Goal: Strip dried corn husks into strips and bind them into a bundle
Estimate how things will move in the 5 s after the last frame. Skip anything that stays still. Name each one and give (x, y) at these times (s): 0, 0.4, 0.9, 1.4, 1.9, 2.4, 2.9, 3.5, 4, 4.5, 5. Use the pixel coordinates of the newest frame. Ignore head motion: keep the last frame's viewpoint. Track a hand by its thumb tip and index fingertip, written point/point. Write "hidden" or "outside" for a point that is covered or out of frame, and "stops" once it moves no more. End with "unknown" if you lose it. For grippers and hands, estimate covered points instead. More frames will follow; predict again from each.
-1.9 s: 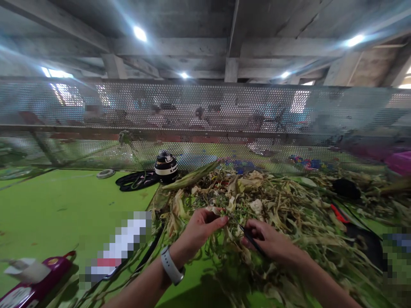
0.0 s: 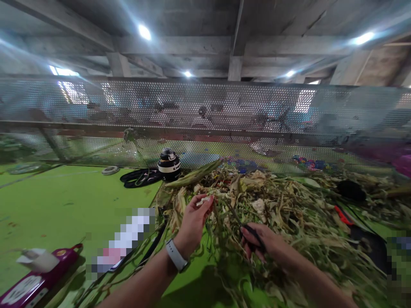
black scissors: (247, 229) (246, 228) (246, 227) (246, 227) (248, 227) (252, 227) (255, 238) (249, 241) (257, 219) (257, 213) (246, 226)
small dried husk piece: (207, 201) (214, 207) (216, 208) (216, 209) (216, 210) (219, 205) (225, 216) (225, 220) (221, 210) (219, 206) (219, 205)
left hand: (213, 199)/(208, 198) (222, 205)/(216, 206) (223, 208)/(216, 207) (223, 208)/(217, 208) (224, 209)/(217, 208) (221, 206)/(219, 207) (225, 223)/(221, 232) (225, 230)/(222, 237) (225, 218)/(227, 217) (224, 212)/(221, 209) (223, 206)/(215, 203)
right hand: (241, 229)/(245, 244) (238, 227)/(245, 239) (237, 226)/(249, 237) (238, 227)/(248, 236) (239, 225)/(250, 237) (242, 226)/(253, 233) (257, 246)/(262, 250) (248, 250)/(257, 251) (252, 223)/(260, 224) (251, 214)/(255, 225) (240, 230)/(245, 239)

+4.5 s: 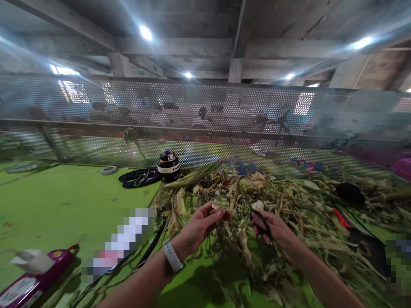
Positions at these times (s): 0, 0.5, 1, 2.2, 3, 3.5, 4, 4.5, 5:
black scissors: (257, 215) (245, 229) (244, 229) (257, 226) hidden hidden hidden (255, 238) (255, 238)
small dried husk piece: (218, 208) (218, 207) (219, 208) (222, 210) (227, 218) (235, 226) (237, 222) (235, 224) (221, 218)
left hand: (224, 214)/(221, 210) (222, 208)/(215, 205) (223, 212)/(219, 210) (224, 212)/(223, 212) (232, 221)/(230, 229) (235, 225)/(236, 232) (236, 224)/(236, 247) (235, 222)/(242, 237) (223, 222)/(226, 228)
right hand: (251, 216)/(254, 227) (239, 232)/(244, 241) (238, 231)/(247, 242) (260, 231)/(262, 232) (233, 235)/(240, 249) (241, 225)/(251, 239) (242, 223)/(249, 238) (249, 214)/(257, 229) (283, 191)/(289, 207)

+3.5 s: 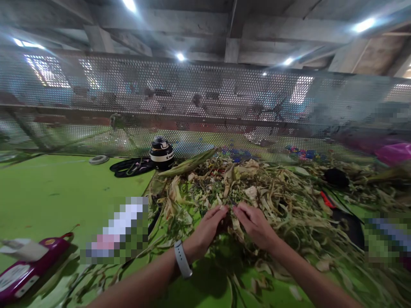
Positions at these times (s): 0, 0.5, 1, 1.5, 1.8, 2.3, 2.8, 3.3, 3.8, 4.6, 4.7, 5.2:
small dried husk piece: (229, 209) (231, 205) (229, 207) (216, 202) (213, 194) (241, 225) (219, 208) (210, 212) (215, 222) hidden hidden hidden
left hand: (229, 208)/(230, 215) (230, 207)/(230, 227) (229, 205)/(235, 219) (217, 205)/(220, 211) (212, 201)/(215, 196) (245, 238)/(241, 245) (214, 218)/(219, 212) (212, 218)/(215, 233) (216, 225)/(218, 238) (218, 226)/(219, 240) (218, 226)/(219, 241) (198, 208)/(201, 208)
right hand: (235, 208)/(244, 220) (235, 206)/(242, 220) (242, 197)/(250, 211) (276, 175)/(281, 190) (281, 177)/(287, 192) (244, 222)/(255, 235) (233, 188)/(245, 201) (210, 188)/(218, 195) (267, 198)/(267, 203) (263, 185)/(270, 191) (256, 178)/(260, 179) (238, 184)/(237, 181)

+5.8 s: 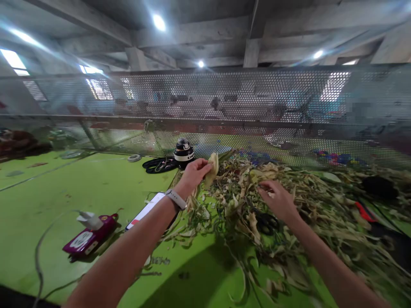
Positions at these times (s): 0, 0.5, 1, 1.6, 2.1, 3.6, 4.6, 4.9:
pale husk leaf: (212, 169) (236, 187) (239, 190) (239, 218) (221, 176) (219, 177) (221, 191) (217, 193)
large green corn husk with stalk: (223, 158) (223, 158) (223, 158) (223, 158) (223, 158) (223, 158) (206, 157) (226, 147)
left hand: (214, 168)/(214, 171) (239, 191)/(234, 186) (244, 200)/(241, 191) (240, 214)/(232, 223) (220, 180)/(216, 183) (220, 188)/(220, 186) (218, 188)/(219, 186) (218, 175)/(209, 160)
right hand: (260, 189)/(258, 186) (244, 198)/(247, 206) (247, 194)/(249, 202) (244, 216)/(245, 218) (282, 195)/(289, 203) (258, 183)/(256, 176) (215, 156)/(216, 156) (234, 152)/(234, 154)

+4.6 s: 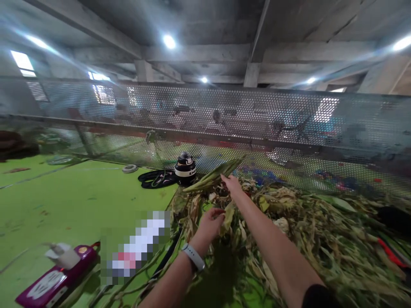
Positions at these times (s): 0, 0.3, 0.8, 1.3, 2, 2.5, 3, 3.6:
pale husk leaf: (228, 217) (228, 226) stops
large green corn husk with stalk: (213, 178) (249, 177) (241, 219) (234, 230) (251, 232) (271, 224) (278, 229) (273, 225)
left hand: (225, 215)/(226, 212) (229, 203)/(218, 183) (230, 208)/(234, 208) unknown
right hand: (220, 174)/(221, 173) (247, 176)/(245, 176) (286, 215)/(277, 225) (242, 284)/outside (269, 235)/(275, 248) (276, 222)/(281, 240) (280, 226)/(283, 244) (287, 218)/(284, 236)

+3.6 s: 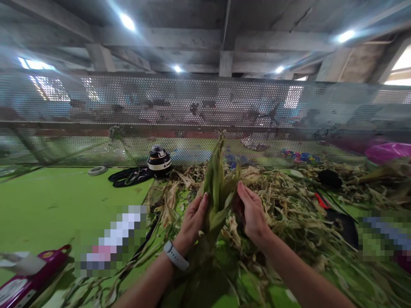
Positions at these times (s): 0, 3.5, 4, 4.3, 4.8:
large green corn husk with stalk: (216, 187) (211, 177) (224, 184) (222, 184) (245, 178)
right hand: (238, 185)/(239, 200) (215, 195)/(220, 215) (220, 210)/(226, 224) (227, 202)/(231, 222) (246, 174)/(243, 179)

